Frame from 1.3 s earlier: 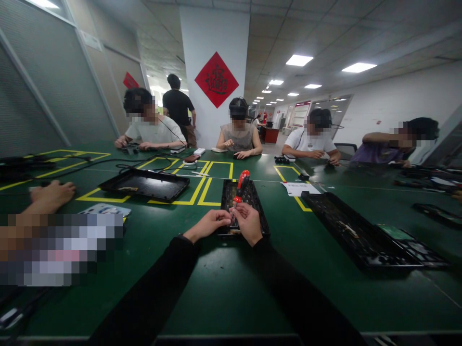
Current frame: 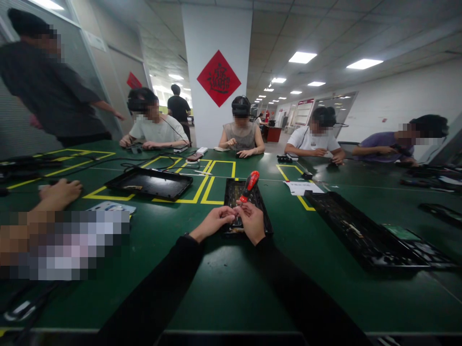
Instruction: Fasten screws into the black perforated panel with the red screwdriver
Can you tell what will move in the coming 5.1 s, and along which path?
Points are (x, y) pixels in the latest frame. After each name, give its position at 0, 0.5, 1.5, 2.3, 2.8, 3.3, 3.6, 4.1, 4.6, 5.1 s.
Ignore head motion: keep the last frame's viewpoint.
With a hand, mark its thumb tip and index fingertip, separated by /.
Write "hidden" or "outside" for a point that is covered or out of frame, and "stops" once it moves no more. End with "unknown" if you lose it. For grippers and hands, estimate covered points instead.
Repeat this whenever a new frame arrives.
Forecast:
right hand: (238, 208)/(236, 202) (237, 209)/(235, 204) (235, 210)/(232, 202) (237, 208)/(237, 205) (240, 197)/(244, 192) (237, 188)/(241, 183) (237, 203)/(241, 196) (238, 206)/(239, 198) (236, 208)/(242, 196) (235, 209)/(237, 201)

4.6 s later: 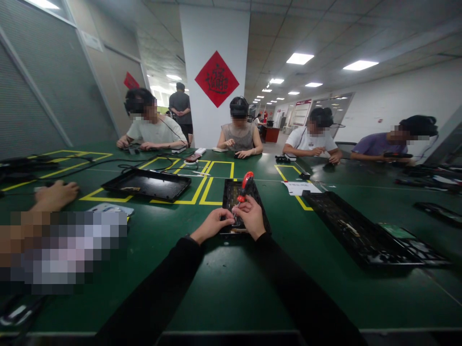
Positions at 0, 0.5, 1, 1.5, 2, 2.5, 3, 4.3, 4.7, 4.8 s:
right hand: (235, 209)/(241, 197) (234, 209)/(236, 202) (234, 209)/(236, 200) (234, 209)/(233, 206) stops

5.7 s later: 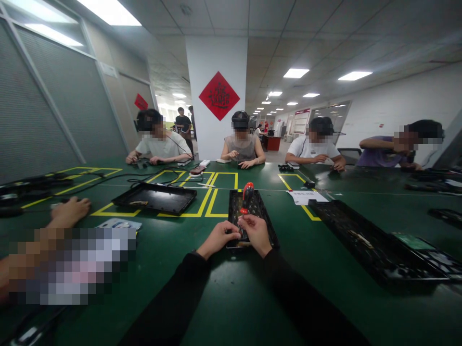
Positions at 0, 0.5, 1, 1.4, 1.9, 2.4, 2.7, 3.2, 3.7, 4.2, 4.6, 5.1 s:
left hand: (240, 236)/(240, 235) (239, 235)/(239, 236) (241, 236)/(239, 235) (240, 241)/(238, 240) (240, 242)/(235, 242) (240, 242)/(234, 242) (241, 242)/(234, 241) (237, 239)/(237, 238) (242, 241)/(239, 239) (243, 241)/(240, 239) (238, 234)/(239, 233) (239, 235)/(239, 235)
right hand: (241, 220)/(238, 219) (243, 220)/(237, 218) (243, 221)/(240, 217) (243, 221)/(240, 217) (243, 222)/(240, 218) (243, 222)/(240, 218) (243, 221)/(240, 217) (244, 221)/(241, 217) (247, 220)/(244, 215) (249, 219)/(247, 215) (243, 222)/(241, 217) (242, 223)/(239, 218)

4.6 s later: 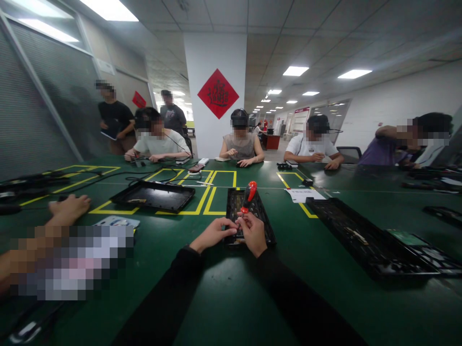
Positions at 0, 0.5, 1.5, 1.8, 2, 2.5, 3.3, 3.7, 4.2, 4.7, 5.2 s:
left hand: (235, 231)/(237, 230) (236, 232)/(236, 232) (237, 231)/(237, 231) (237, 233)/(237, 232) (236, 236)/(236, 233) (235, 237)/(237, 234) (235, 227)/(239, 226) (230, 217)/(237, 228) (226, 211)/(235, 221) (237, 228)/(238, 225) (238, 235)/(236, 232)

